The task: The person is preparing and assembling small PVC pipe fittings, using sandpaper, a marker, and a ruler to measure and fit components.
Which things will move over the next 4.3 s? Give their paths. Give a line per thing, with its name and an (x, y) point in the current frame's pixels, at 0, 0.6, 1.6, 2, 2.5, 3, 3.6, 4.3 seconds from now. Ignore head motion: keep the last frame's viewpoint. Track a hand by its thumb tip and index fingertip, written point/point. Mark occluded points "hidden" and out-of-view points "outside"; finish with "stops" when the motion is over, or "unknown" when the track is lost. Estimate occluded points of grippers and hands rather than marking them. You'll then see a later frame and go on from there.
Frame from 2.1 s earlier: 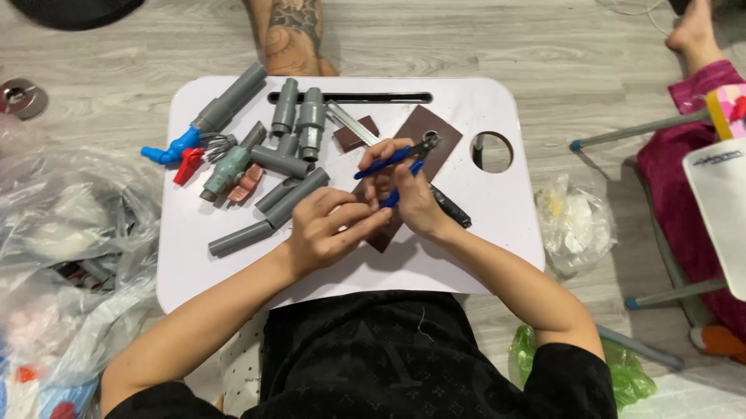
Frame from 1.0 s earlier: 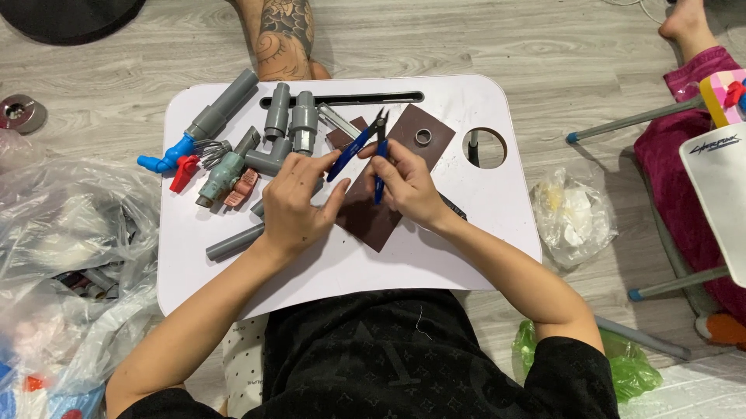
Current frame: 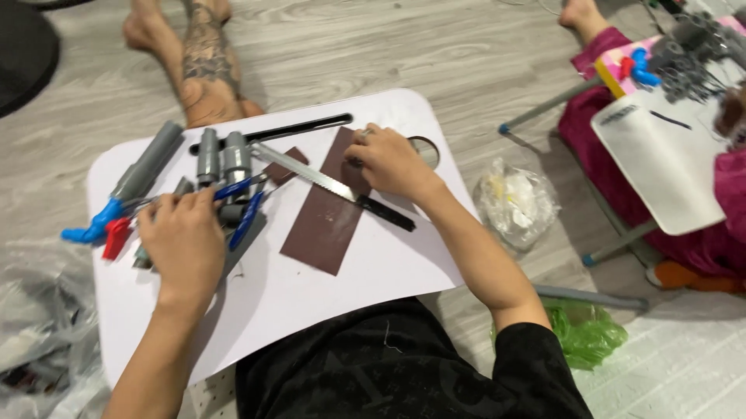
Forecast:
blue-handled flush cutters: (248, 199) (245, 205) (304, 224) (304, 224) (298, 231) (286, 228) (286, 224) (279, 221)
left hand: (215, 201)/(212, 192) (214, 216)/(214, 195) (281, 229)/(284, 209) (276, 235)/(281, 210) (269, 242)/(277, 219) (286, 239)/(273, 210) (296, 243)/(280, 205) (286, 237)/(279, 204)
right hand: (370, 167)/(354, 157) (373, 168)/(356, 162) (349, 170)/(359, 167) (343, 189)/(357, 172) (360, 175)/(350, 163) (353, 177)/(340, 163) stops

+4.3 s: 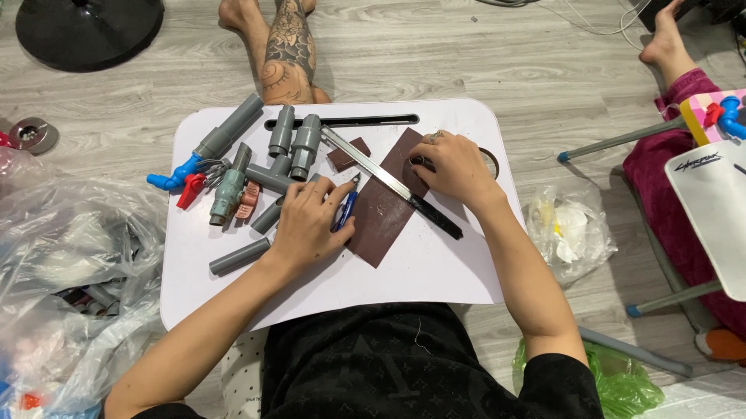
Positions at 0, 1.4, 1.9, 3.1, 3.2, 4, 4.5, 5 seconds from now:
blue-handled flush cutters: (346, 200) (351, 199) (351, 188) (354, 179) stops
left hand: (350, 216)/(350, 184) (353, 228)/(354, 190) (373, 247)/(378, 223) stops

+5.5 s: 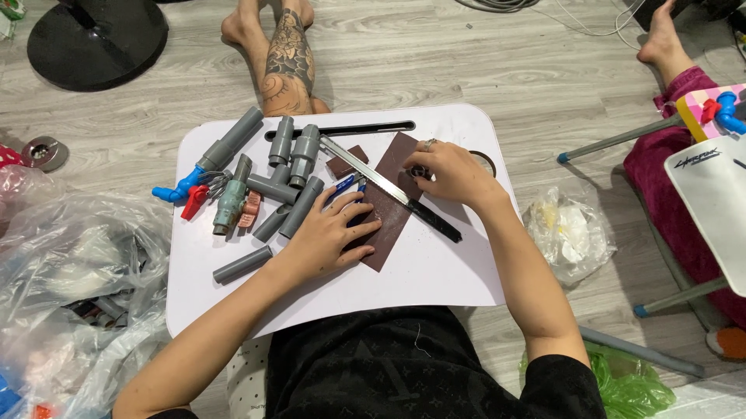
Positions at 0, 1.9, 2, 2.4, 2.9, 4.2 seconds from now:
right hand: (419, 183)/(410, 168) (416, 179)/(409, 170) (416, 179)/(412, 171) (422, 175)/(416, 168) (417, 158)/(412, 155) (413, 182)/(410, 172)

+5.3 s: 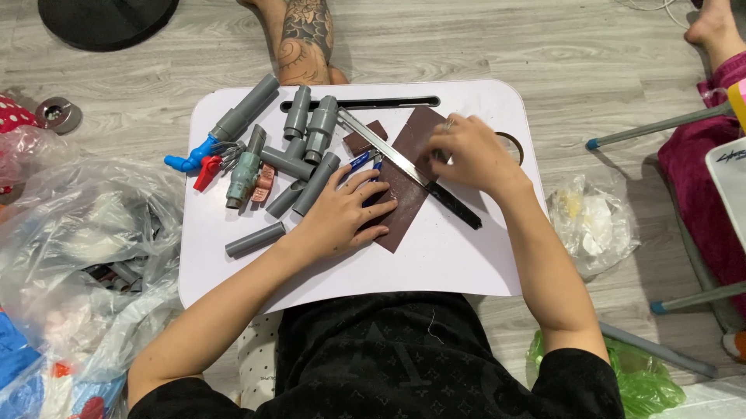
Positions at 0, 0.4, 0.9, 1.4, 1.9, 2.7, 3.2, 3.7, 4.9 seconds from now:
small gray PVC ring: (439, 155) (450, 143) (441, 155) (450, 157) (452, 144) (431, 156) (448, 148) (434, 147) (433, 157)

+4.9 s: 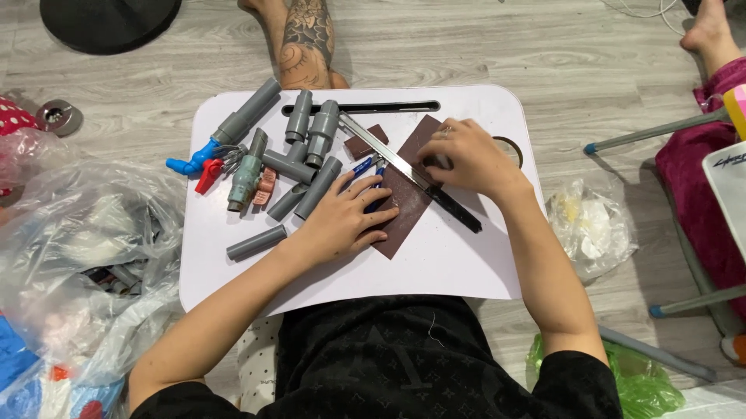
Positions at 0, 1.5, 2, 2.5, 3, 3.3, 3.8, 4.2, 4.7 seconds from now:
small gray PVC ring: (432, 161) (446, 146) (444, 146) (445, 148) (446, 140) (442, 143) stops
right hand: (435, 169)/(429, 154) (445, 156)/(440, 142) (442, 156)/(437, 144) (443, 156)/(438, 144) (446, 150)/(437, 129) (439, 154)/(437, 137) (449, 159)/(440, 140) (437, 153)/(436, 142) (441, 157)/(437, 143)

